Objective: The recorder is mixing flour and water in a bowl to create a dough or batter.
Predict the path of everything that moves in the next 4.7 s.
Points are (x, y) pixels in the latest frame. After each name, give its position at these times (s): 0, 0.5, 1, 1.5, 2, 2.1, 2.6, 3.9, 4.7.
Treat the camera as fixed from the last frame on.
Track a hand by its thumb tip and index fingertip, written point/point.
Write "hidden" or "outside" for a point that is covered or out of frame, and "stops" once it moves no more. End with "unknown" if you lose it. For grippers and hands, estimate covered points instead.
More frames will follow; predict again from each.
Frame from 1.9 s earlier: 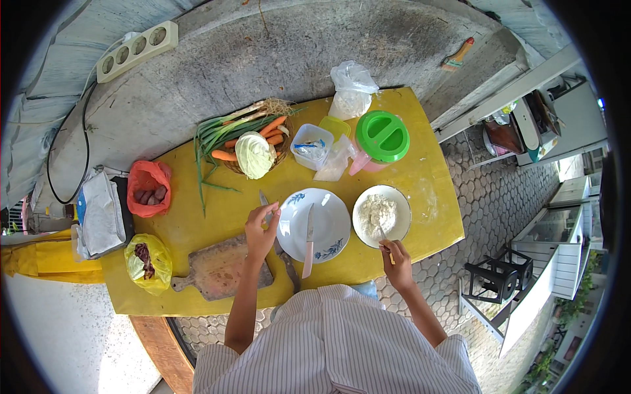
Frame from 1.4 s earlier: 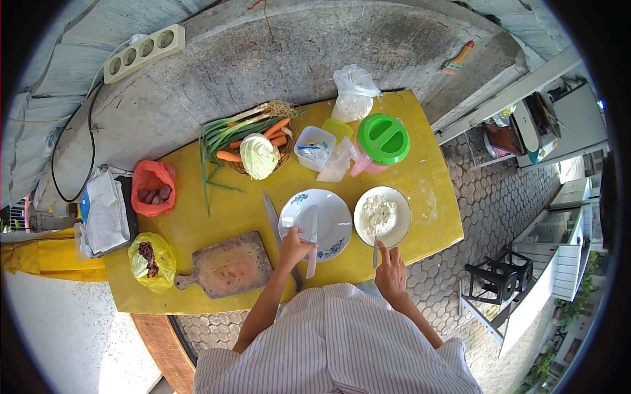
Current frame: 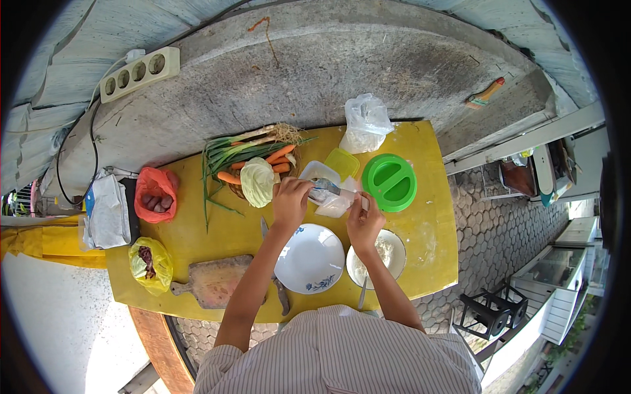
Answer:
pink-handled knife: (341, 193) (353, 206) (355, 216) (360, 229) (368, 235) (368, 235) (367, 235) (371, 240) (405, 279)
clear square plastic container: (319, 182) (324, 184) (330, 193) (330, 197) (330, 197) (330, 198) (329, 198) (328, 194) (314, 186)
blue and white seasoning sachet: (320, 185) (326, 189) (333, 198) (336, 207) (336, 207) (336, 208) (335, 206) (327, 199) (316, 191)
left hand: (309, 190)/(312, 184) (313, 198)/(319, 193) (318, 206)/(325, 200) (320, 217)/(330, 213) (319, 219)/(331, 214) (320, 219)/(330, 214) (319, 216)/(328, 213) (312, 207)/(319, 204) (301, 194)/(302, 191)
right hand: (358, 196)/(359, 195) (377, 215)/(368, 216) (371, 225)/(371, 223) (382, 240)/(371, 240) (390, 248)/(379, 249) (390, 248)/(379, 249) (390, 248)/(379, 250) (401, 256)/(392, 261) (429, 295)/(421, 292)

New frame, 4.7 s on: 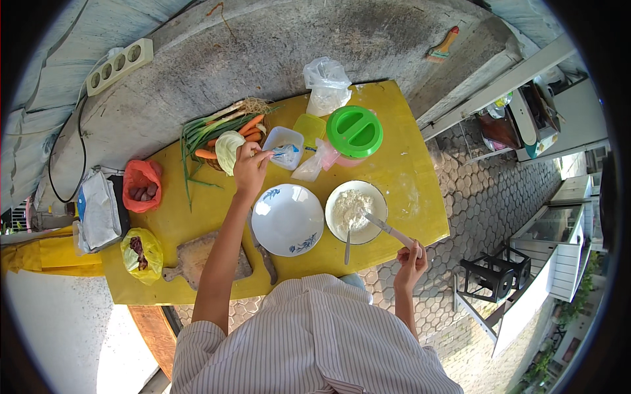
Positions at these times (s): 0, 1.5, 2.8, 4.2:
pink-handled knife: (388, 230) (312, 154) (315, 157) (344, 186)
clear square plastic container: (283, 148) (284, 148) (290, 148) (297, 155)
blue and white seasoning sachet: (284, 151) (286, 151) (291, 152) (298, 163)
left hand: (271, 157)/(271, 154) (272, 159)/(273, 154) (279, 161)/(285, 157) (288, 172)/(293, 169)
right hand: (417, 244)/(409, 242) (329, 155)/(331, 153) (334, 158)/(336, 158) (373, 197)/(363, 205)

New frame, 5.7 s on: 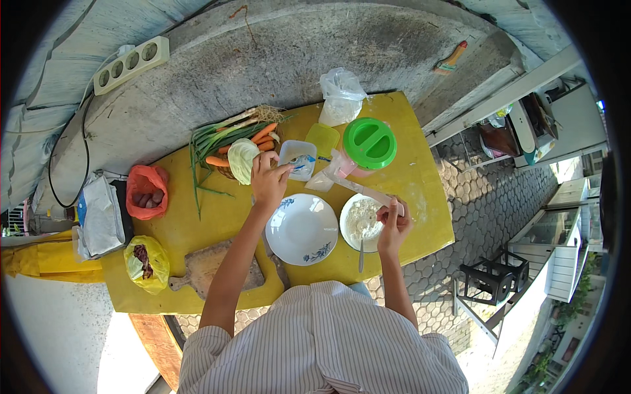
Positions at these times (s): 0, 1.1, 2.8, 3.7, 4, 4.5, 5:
pink-handled knife: (363, 189) (353, 208) (306, 238) (269, 233) (257, 239) (258, 244) (258, 244)
clear square plastic container: (298, 161) (296, 147) stops
blue and white seasoning sachet: (301, 163) (297, 147) stops
pink pitcher with green lid: (367, 147) (367, 147) (367, 147) (367, 147) (367, 147) (376, 148) (413, 162)
left hand: (289, 172)/(291, 168) (280, 149)/(298, 155) (243, 278)/(248, 275) (268, 261)/(270, 261) (259, 262)/(260, 262) (276, 241)/(274, 238) (322, 176)/(311, 167)
right hand: (396, 201)/(388, 199) (384, 214)/(377, 212) (316, 265)/(318, 259) (316, 258)/(315, 251) (357, 173)/(353, 170) (384, 155)/(378, 163) (434, 150)/(440, 165)

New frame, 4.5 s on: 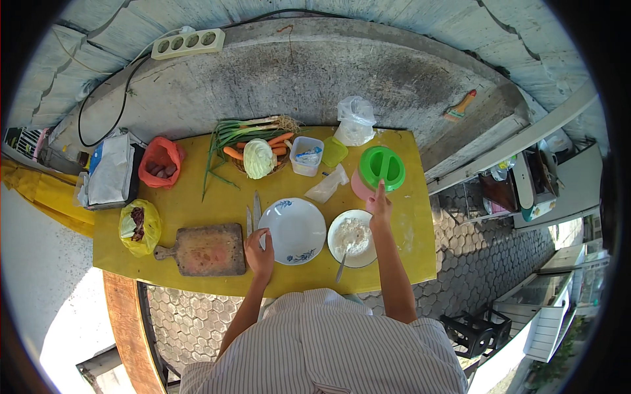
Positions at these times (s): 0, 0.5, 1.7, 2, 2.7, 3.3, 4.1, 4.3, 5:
metal spoon: (343, 262) (343, 262) (343, 262) (343, 262) (343, 262) (343, 262) (369, 232) (363, 237) (378, 246)
pink pitcher with green lid: (379, 172) (411, 194) (404, 225) (405, 226) (403, 202) (396, 190) stops
small clear plastic bag: (327, 184) (332, 180) (315, 178) stops
left hand: (269, 234)/(268, 231) (325, 189)/(317, 179) (315, 229)/(315, 220) (318, 229)/(317, 221) (316, 238)/(317, 233) (318, 233)/(318, 233) (301, 248)/(300, 247) (304, 248)/(304, 247) (338, 257)/(338, 252)
right hand: (385, 180)/(378, 189) (432, 186)/(436, 202) (407, 218)/(427, 220) (410, 217)/(430, 221) (431, 195)/(432, 212) (359, 273)/(350, 264) (386, 240)/(386, 234) (382, 252)/(380, 243) (396, 260)/(394, 255)

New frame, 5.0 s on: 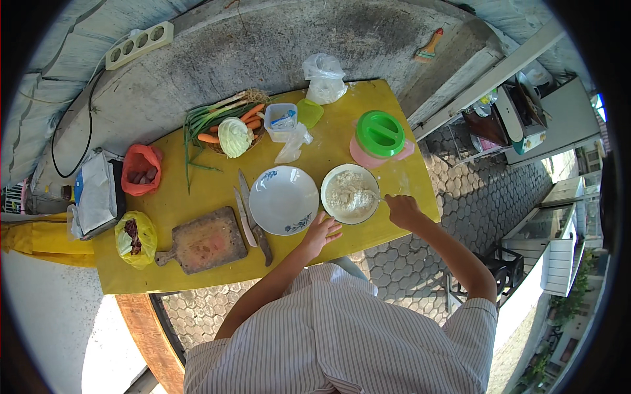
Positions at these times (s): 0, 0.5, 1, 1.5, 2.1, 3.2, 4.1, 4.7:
metal spoon: (373, 199) (350, 218) (365, 181) (357, 174) (364, 216) (346, 215) (332, 193) (335, 196)
pink pitcher with green lid: (379, 139) (379, 139) (379, 139) (379, 139) (379, 139) (379, 139) (389, 152) (391, 173)
left hand: (334, 218)/(334, 213) (329, 215)/(332, 212) (326, 217)/(328, 215) (322, 208)/(315, 198) (321, 210)/(314, 202) (337, 210)/(336, 196) (315, 195)/(319, 196) (326, 200)/(327, 201)
right hand: (394, 209)/(391, 204) (361, 222)/(363, 226) (377, 186)/(378, 186) (380, 178)/(376, 173) (376, 216)/(379, 218) (352, 217)/(355, 224) (404, 140)/(418, 152) (396, 167)/(417, 164)

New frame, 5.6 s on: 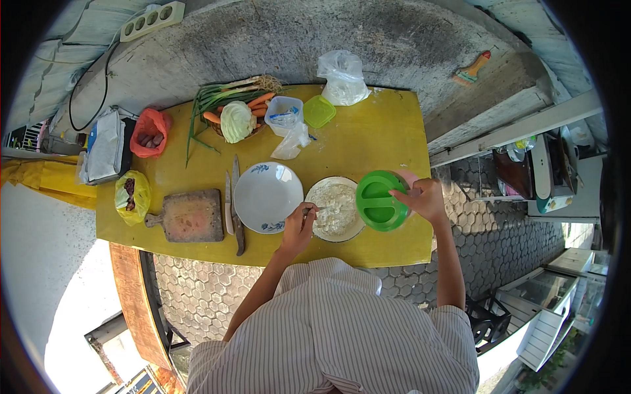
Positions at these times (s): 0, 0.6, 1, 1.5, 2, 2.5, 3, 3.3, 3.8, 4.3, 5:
metal spoon: (320, 208) (327, 218) (340, 220) (361, 206) (338, 229) (359, 213) (336, 230) (353, 216) (348, 221) (343, 229) (351, 189)
pink pitcher with green lid: (385, 200) (398, 182) stops
left hand: (311, 210)/(313, 210) (324, 225)/(324, 219) (349, 250)/(355, 242) (297, 225)/(299, 227) (307, 219)/(306, 213) (309, 216)/(308, 211) (310, 216)/(309, 213) (312, 217)/(310, 212) (312, 216)/(311, 211) (311, 214)/(310, 210) (310, 217)/(315, 223)
right hand: (396, 193)/(421, 200) (432, 180)/(432, 190) (351, 226)/(345, 236) (367, 228)/(368, 220) (345, 249)/(346, 241) (362, 224)/(363, 222) (342, 245)/(344, 245) (356, 231)/(356, 232) (350, 239)/(351, 235) (346, 247)/(347, 245) (371, 205)/(368, 201)

